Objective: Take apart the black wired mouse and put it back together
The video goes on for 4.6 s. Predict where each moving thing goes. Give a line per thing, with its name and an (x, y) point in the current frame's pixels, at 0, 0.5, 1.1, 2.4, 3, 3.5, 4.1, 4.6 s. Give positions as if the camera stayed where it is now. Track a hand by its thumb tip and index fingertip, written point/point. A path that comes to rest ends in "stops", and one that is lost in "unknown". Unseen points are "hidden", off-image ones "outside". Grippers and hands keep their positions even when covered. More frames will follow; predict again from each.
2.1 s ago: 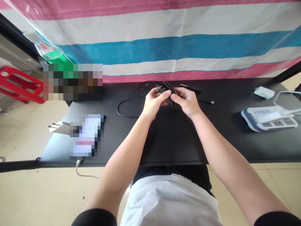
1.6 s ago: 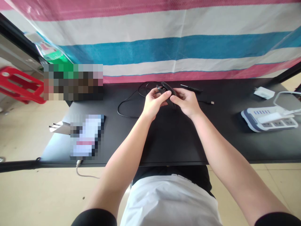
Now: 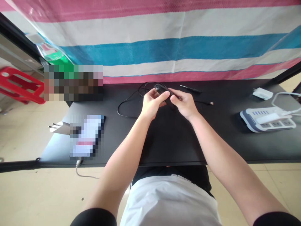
left hand: (169, 92)/(165, 91) (165, 88)/(161, 90) (163, 87)/(158, 86) (149, 83)/(153, 89) (149, 81)/(152, 89) (149, 81)/(153, 87) (149, 81)/(155, 88) (146, 80)/(154, 88)
right hand: (170, 96)/(165, 90) (176, 85)/(161, 100) (177, 83)/(166, 105) (173, 97)/(171, 100) (174, 97)/(172, 100) (170, 101)/(169, 103) (177, 92)/(174, 100) (175, 92)/(173, 100)

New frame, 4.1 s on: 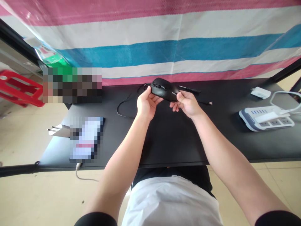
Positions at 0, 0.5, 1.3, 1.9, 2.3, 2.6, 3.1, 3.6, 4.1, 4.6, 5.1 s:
black wired mouse: (165, 90) (163, 91) (169, 94) (169, 94) (172, 93) (170, 98) (171, 100) (168, 108) (168, 108) (167, 109) (170, 110)
left hand: (148, 83)/(155, 89) (146, 82)/(153, 89) (156, 89)/(158, 85) (145, 84)/(160, 91) (151, 84)/(163, 90) (157, 86)/(166, 91) (150, 91)/(151, 100) (150, 97)/(152, 96) (152, 106)/(156, 103) (151, 102)/(157, 100) (149, 95)/(151, 94)
right hand: (176, 93)/(173, 100) (175, 93)/(173, 101) (178, 86)/(175, 102) (174, 87)/(173, 96) (177, 88)/(175, 96) (171, 104)/(171, 93) (168, 108)/(170, 97) (168, 116)/(165, 102) (167, 114)/(165, 102) (165, 116)/(164, 103) (183, 85)/(178, 94)

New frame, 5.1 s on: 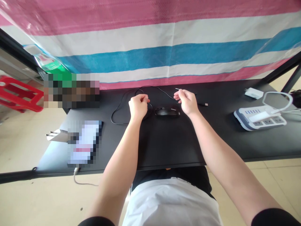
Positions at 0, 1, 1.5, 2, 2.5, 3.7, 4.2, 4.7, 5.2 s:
black wired mouse: (167, 112) (166, 110) (166, 110) (166, 110) (166, 111) (169, 105) (168, 110) stops
left hand: (146, 98)/(149, 97) (163, 110)/(161, 107) (161, 109)/(162, 107) (160, 112)/(162, 107) (161, 112)/(163, 108) (145, 95)/(149, 107) (141, 96)/(146, 104) (150, 98)/(151, 103) (141, 99)/(138, 104)
right hand: (178, 88)/(174, 97) (163, 113)/(165, 108) (163, 113)/(165, 108) (164, 113)/(165, 108) (163, 113)/(164, 108) (165, 106)/(167, 101) (170, 96)/(170, 105) (183, 95)/(178, 102) (163, 116)/(163, 104)

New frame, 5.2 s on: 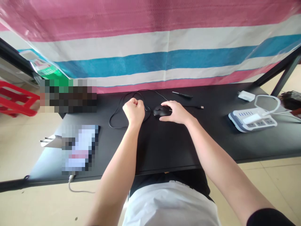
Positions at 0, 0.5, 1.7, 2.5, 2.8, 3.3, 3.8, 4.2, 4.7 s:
black wired mouse: (164, 112) (165, 108) (161, 108) (163, 103) (164, 109) (164, 114) stops
left hand: (138, 103)/(135, 108) (143, 104)/(141, 106) (158, 98)/(158, 105) (146, 100)/(147, 99) (142, 100)/(143, 106) (141, 102)/(140, 107) (140, 100)/(141, 102) (132, 96)/(132, 105) (139, 101)/(133, 108)
right hand: (161, 119)/(160, 107) (163, 104)/(164, 103) (159, 107)/(162, 108) (165, 108)/(166, 96) (166, 116)/(163, 103) (168, 119)/(162, 108) (168, 118)/(160, 108) (164, 115)/(161, 105) (170, 103)/(167, 102)

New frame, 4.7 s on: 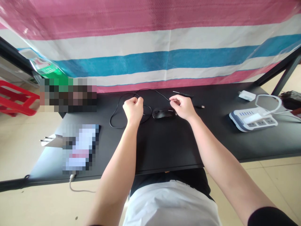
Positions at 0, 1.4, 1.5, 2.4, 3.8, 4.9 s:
black wired mouse: (164, 114) (165, 113) (165, 113) (167, 113) (165, 114) (159, 108)
left hand: (140, 100)/(135, 107) (158, 107)/(158, 106) (160, 108)/(160, 106) (166, 121)/(167, 108) (162, 121)/(165, 108) (153, 98)/(154, 107)
right hand: (171, 103)/(168, 101) (185, 101)/(184, 93) (186, 101)/(184, 93) (175, 103)/(174, 102) (175, 105)/(175, 107) (167, 102)/(169, 106)

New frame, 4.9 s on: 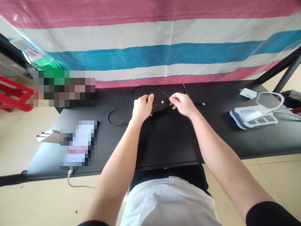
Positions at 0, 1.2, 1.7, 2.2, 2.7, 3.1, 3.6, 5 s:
left hand: (153, 94)/(154, 103) (157, 100)/(155, 108) (158, 101)/(157, 107) (166, 114)/(158, 103) (164, 116)/(159, 103) stops
right hand: (167, 98)/(170, 103) (166, 105)/(169, 107) (166, 106)/(170, 106) (166, 105)/(171, 106) (166, 106)/(167, 106) (165, 104)/(167, 106) (188, 96)/(190, 92) (190, 83)/(190, 81)

